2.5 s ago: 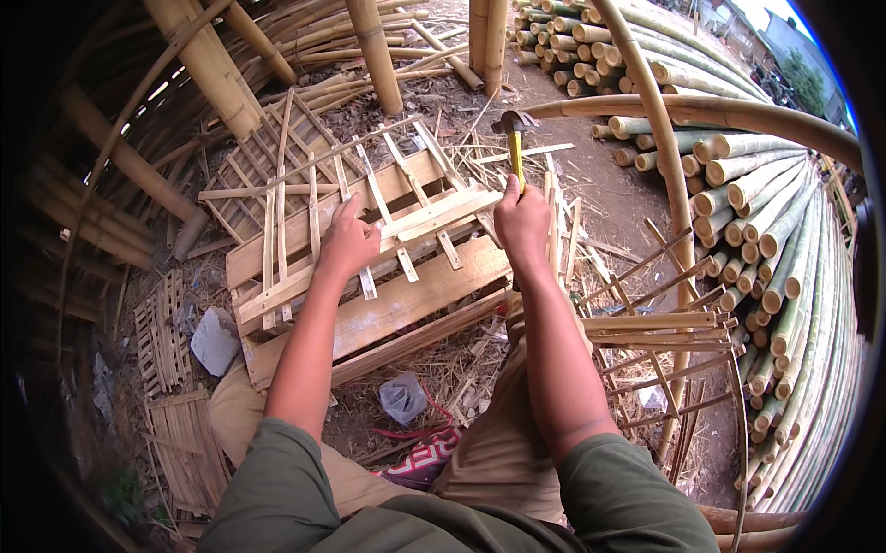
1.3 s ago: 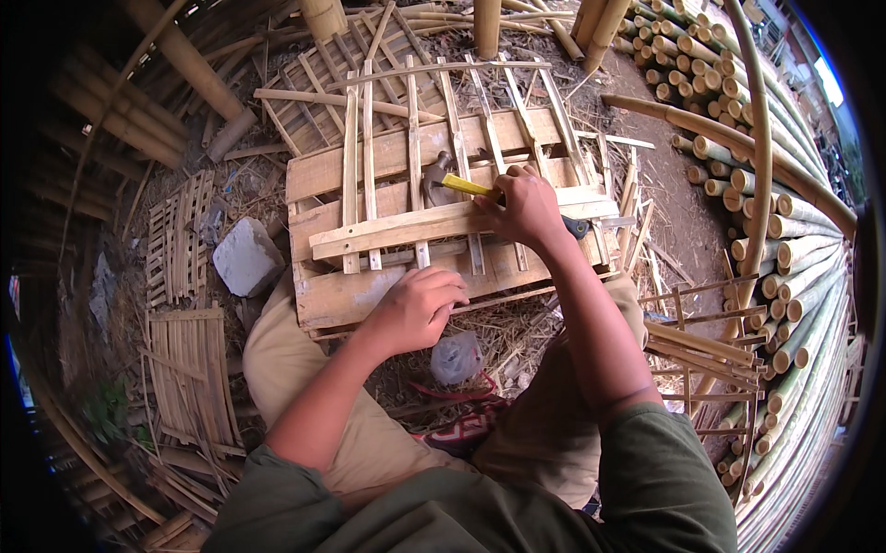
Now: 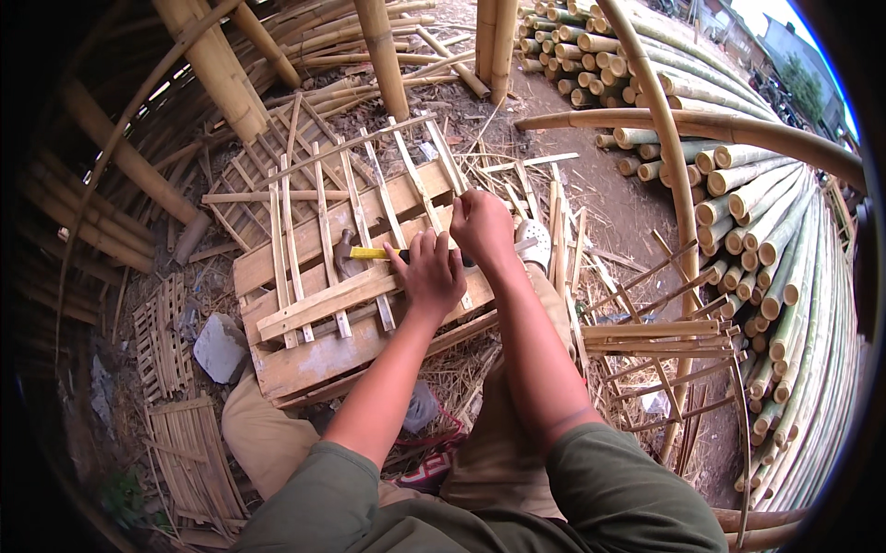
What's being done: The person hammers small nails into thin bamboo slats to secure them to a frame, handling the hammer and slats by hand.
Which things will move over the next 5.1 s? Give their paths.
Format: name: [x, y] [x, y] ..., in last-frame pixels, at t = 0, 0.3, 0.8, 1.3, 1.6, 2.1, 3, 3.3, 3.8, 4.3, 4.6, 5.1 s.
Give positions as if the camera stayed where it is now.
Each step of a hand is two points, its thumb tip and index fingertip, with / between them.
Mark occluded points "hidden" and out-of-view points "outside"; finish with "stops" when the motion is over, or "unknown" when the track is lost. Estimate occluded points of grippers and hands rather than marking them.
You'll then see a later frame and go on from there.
claw hammer with yellow and black handle: [395, 254] [395, 254] [395, 254] [395, 254] [395, 254] [395, 254] [395, 254] [395, 254] [406, 240] [429, 179] [460, 168] [479, 179]
long flat bamboo slat: hidden hidden hidden hidden [574, 249] [572, 119] [308, 244] [301, 249] [276, 235] [293, 238] [320, 250] [343, 255]
left hand: [451, 256]/[442, 236] [457, 255]/[445, 236] [458, 255]/[451, 235] [448, 261]/[441, 238] [454, 259]/[448, 235] [446, 250]/[432, 222] [221, 287]/[235, 284] [213, 291]/[213, 283] [205, 303]/[203, 297] [218, 297]/[217, 291] [245, 289]/[244, 282] [263, 287]/[261, 281]
right hand: [458, 202]/[462, 209] [470, 202]/[473, 207] [580, 274]/[581, 277] [552, 302]/[559, 301] [576, 284]/[579, 286] [602, 199]/[601, 196] [427, 203]/[408, 191] [433, 217]/[454, 203] [430, 243]/[446, 239] [432, 203]/[451, 217] [449, 197]/[468, 197] [468, 201]/[478, 204]

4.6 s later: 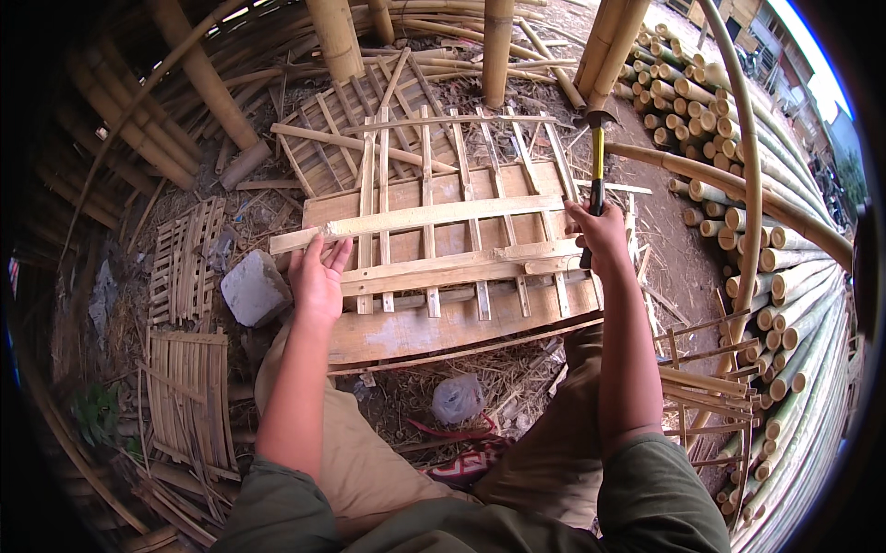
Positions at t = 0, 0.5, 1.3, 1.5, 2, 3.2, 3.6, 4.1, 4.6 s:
claw hammer with yellow and black handle: [597, 182] [605, 197] [611, 196] [620, 197] [632, 194] [598, 197] [589, 202] [537, 228] [536, 238]
long flat bamboo slat: [422, 216] [445, 228] [456, 226] [456, 224] [472, 221] [472, 243] [470, 243] [455, 244] [467, 249]
left hand: [319, 235]/[316, 226] [340, 238]/[337, 230] [349, 239]/[350, 239] [347, 237]/[347, 240] [336, 237]/[335, 239] [351, 265]/[334, 262] [350, 264]/[330, 257] [356, 261]/[337, 239] [362, 250]/[358, 240]
right hand: [566, 203]/[583, 210] [578, 212]/[585, 218] [591, 211]/[594, 222] [589, 215]/[601, 220] [603, 217]/[619, 219] [599, 231]/[614, 232] [590, 223]/[613, 236] [544, 251]/[569, 249] [533, 242]/[553, 242]

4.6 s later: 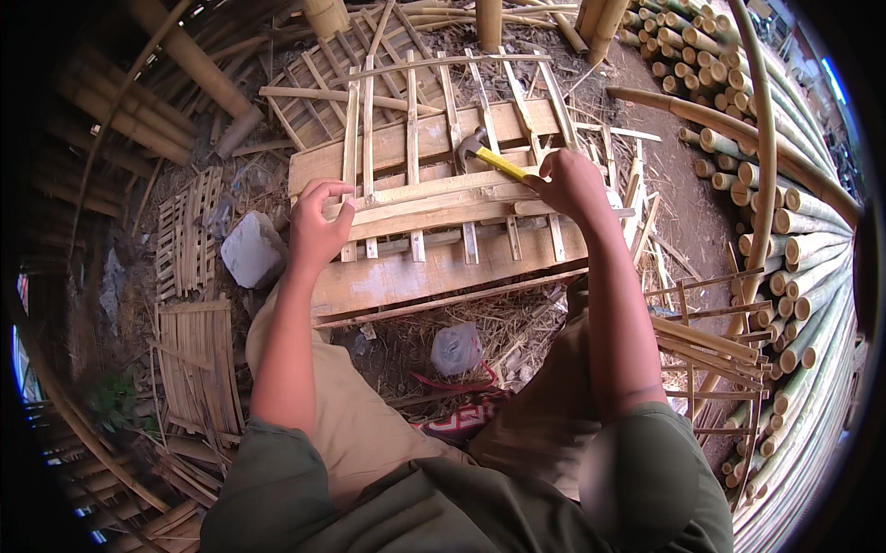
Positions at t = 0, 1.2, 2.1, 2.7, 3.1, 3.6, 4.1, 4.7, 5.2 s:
claw hammer with yellow and black handle: [525, 174] [577, 196] stops
left hand: [345, 198]/[341, 188] [453, 361]/[447, 351] [457, 350]/[443, 347] [455, 337]/[450, 328] [460, 323]/[456, 317] [455, 315]/[451, 316] [447, 337]/[446, 325] [466, 294]/[467, 290] [417, 211]/[421, 211]
right hand: [527, 181]/[549, 181] [487, 190]/[502, 193] [479, 193]/[490, 193] [477, 197]/[488, 193] [476, 195]/[486, 192] [471, 194]/[482, 192] [468, 196]/[481, 190] [457, 179]/[465, 192] [433, 226]/[437, 231]

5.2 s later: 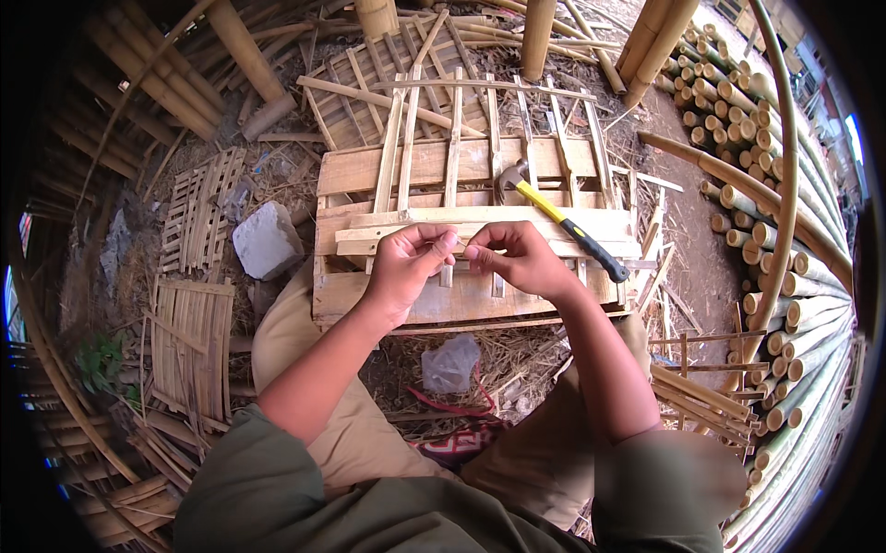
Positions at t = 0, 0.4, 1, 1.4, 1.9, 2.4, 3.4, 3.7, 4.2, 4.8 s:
claw hammer with yellow and black handle: [561, 218] [561, 218] [562, 220] [559, 217] [557, 217] [554, 216] [521, 210] [523, 212] [523, 212] [534, 206]
small metal nail: [458, 256] [463, 249] [460, 254] [461, 255] [454, 253] [454, 255] [405, 214] [410, 217] [415, 223] [442, 214]
left hand: [453, 237]/[456, 237] [456, 250]/[455, 251] [457, 265]/[460, 245] [457, 262]/[460, 250] [448, 259]/[450, 250] [449, 262]/[450, 256] [400, 218]/[399, 210] [406, 223]/[403, 216] [412, 227]/[410, 221] [439, 218]/[437, 213]
right hand: [467, 255]/[468, 260] [473, 249]/[474, 251] [523, 223]/[534, 210] [555, 227]/[568, 219] [557, 229]/[563, 217] [550, 227]/[557, 219] [508, 226]/[522, 216] [510, 228]/[521, 218] [509, 226]/[522, 216] [519, 219]/[532, 223]

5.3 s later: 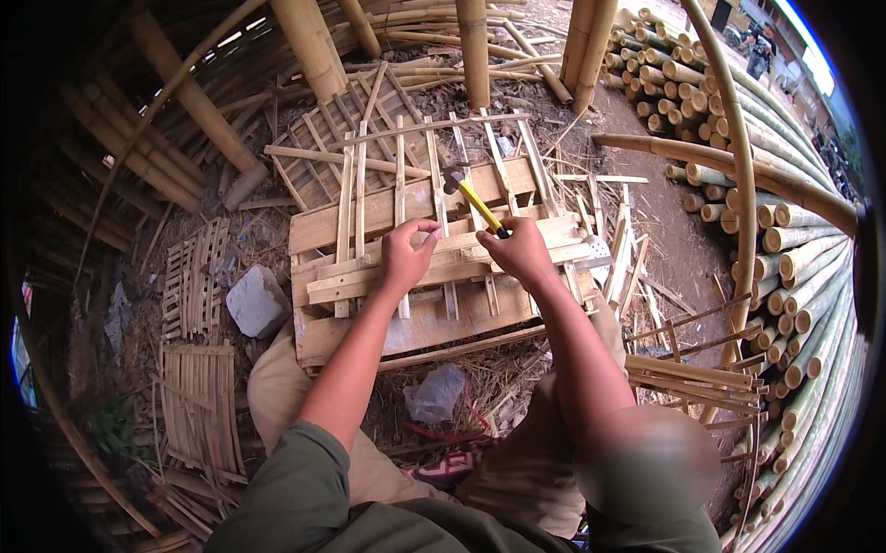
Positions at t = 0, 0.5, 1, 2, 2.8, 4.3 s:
claw hammer with yellow and black handle: [494, 224] [496, 218] [515, 216] [591, 226] [566, 230] [538, 232]
small metal nail: [440, 229] [442, 233] [445, 233] [512, 214] stops
left hand: [437, 232]/[434, 227] [440, 236]/[439, 231] [444, 237]/[441, 232] [510, 218]/[508, 212] [513, 222]/[508, 217] [512, 222]/[509, 220]
right hand: [478, 237]/[495, 239] [481, 231]/[497, 232] [501, 220]/[515, 226] [577, 225]/[580, 246] [554, 233]/[561, 245] [538, 248]/[547, 242]

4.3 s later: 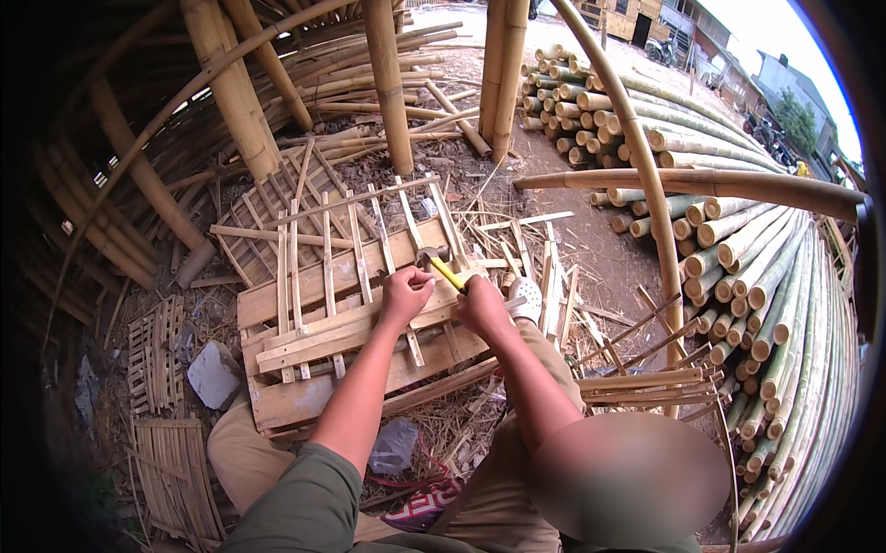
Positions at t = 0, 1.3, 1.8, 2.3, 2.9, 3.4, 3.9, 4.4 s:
claw hammer with yellow and black handle: [458, 285] [454, 289] [455, 288] [452, 287] [452, 288] [454, 282] [483, 264] [487, 278]
left hand: [433, 280]/[430, 278] [431, 279]/[429, 278] [431, 279]/[429, 277] [431, 280]/[428, 280] [430, 279]/[427, 278] [431, 280]/[428, 278] [434, 281]/[422, 262] [434, 285]/[421, 259]
right hand: [460, 299]/[468, 293] [458, 305]/[465, 297] [457, 307]/[465, 298] [454, 308]/[463, 298] [450, 314]/[463, 300] [453, 297]/[461, 296] [478, 268]/[492, 283] [476, 279]/[507, 303]

